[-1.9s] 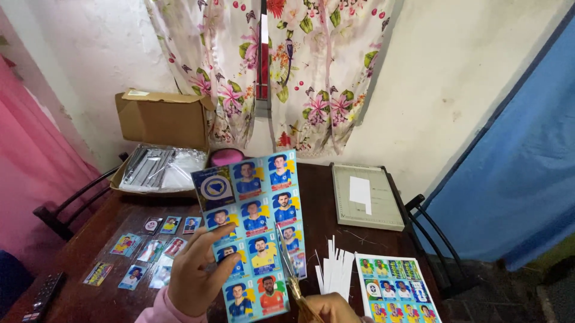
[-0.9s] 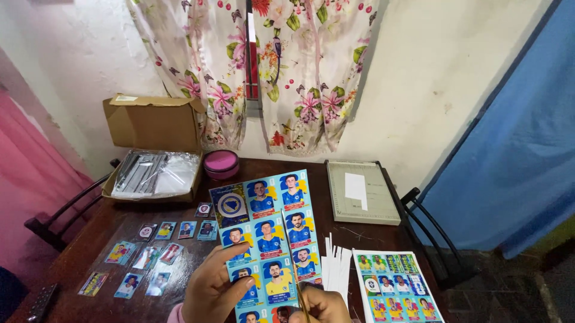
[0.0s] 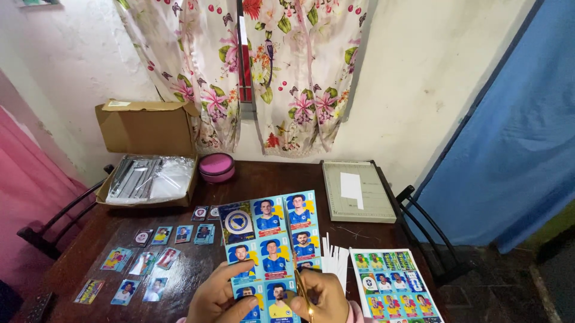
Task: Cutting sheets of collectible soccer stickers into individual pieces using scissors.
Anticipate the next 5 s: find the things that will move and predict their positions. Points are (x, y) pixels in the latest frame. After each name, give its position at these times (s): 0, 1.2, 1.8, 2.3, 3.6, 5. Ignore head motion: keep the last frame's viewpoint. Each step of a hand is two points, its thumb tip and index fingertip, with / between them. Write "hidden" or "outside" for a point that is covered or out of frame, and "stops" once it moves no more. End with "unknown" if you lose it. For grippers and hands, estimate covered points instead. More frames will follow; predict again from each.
gold-handled scissors: (299, 280) (272, 286) (271, 287) (279, 282) (268, 267) (269, 277)
blue soccer sticker sheet with crest: (270, 265) (240, 277) (215, 267) (229, 172) (231, 156) (214, 164)
strip of blue-shirted player stickers: hidden (268, 243) (258, 291) stops
left hand: (252, 300)/(251, 265) (235, 310)/(232, 280) (214, 307)/(211, 284) (229, 228)/(225, 196) (234, 227)/(228, 188) (223, 236)/(211, 198)
right hand: (295, 301)/(290, 297) (265, 298)/(268, 303) (264, 303)/(268, 311) (284, 319)/(283, 321) (290, 313)/(257, 280) (278, 310)/(292, 317)

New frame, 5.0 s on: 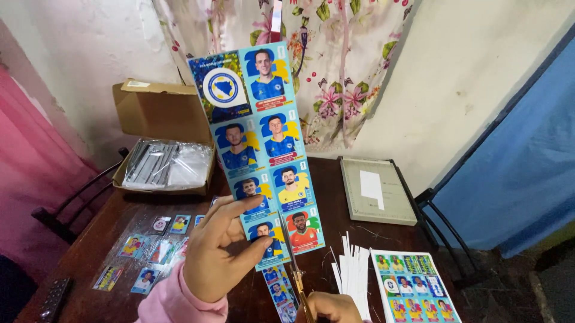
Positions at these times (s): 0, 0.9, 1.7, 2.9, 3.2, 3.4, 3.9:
gold-handled scissors: (297, 278) (292, 279) (286, 283) (292, 293) (293, 294) (288, 287) (292, 284)
blue soccer sticker sheet with crest: (261, 161) (249, 175) (258, 212) (264, 223) (264, 223) (266, 228) (279, 253)
left hand: (267, 239)/(257, 198) (252, 230)/(241, 191) (247, 251)/(244, 213) (258, 264)/(252, 222) (255, 260)/(250, 220) (245, 238)/(241, 206) (259, 266)/(261, 233)
right hand: (309, 314)/(320, 321) (298, 313)/(319, 322) (296, 318)/(307, 321) (295, 320)/(314, 322) (295, 316)/(316, 321) (299, 319)/outside (294, 313)/(305, 315)

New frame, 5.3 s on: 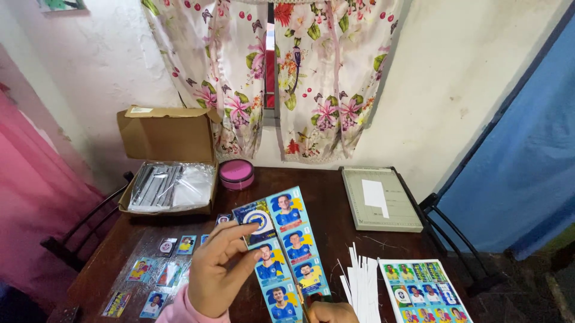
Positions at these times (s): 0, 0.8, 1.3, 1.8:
gold-handled scissors: (300, 294) (304, 289) (303, 302) outside
blue soccer sticker sheet with crest: (284, 267) (296, 275) (287, 279) outside
strip of mixed player stickers: hidden hidden (302, 256) (292, 303)
left hand: (258, 255)/(255, 229) (272, 275)/(272, 250) (276, 275)/(274, 250) (270, 310)/(268, 288)
right hand: (307, 319)/outside (306, 303)/(316, 307) (305, 317)/(314, 319) outside

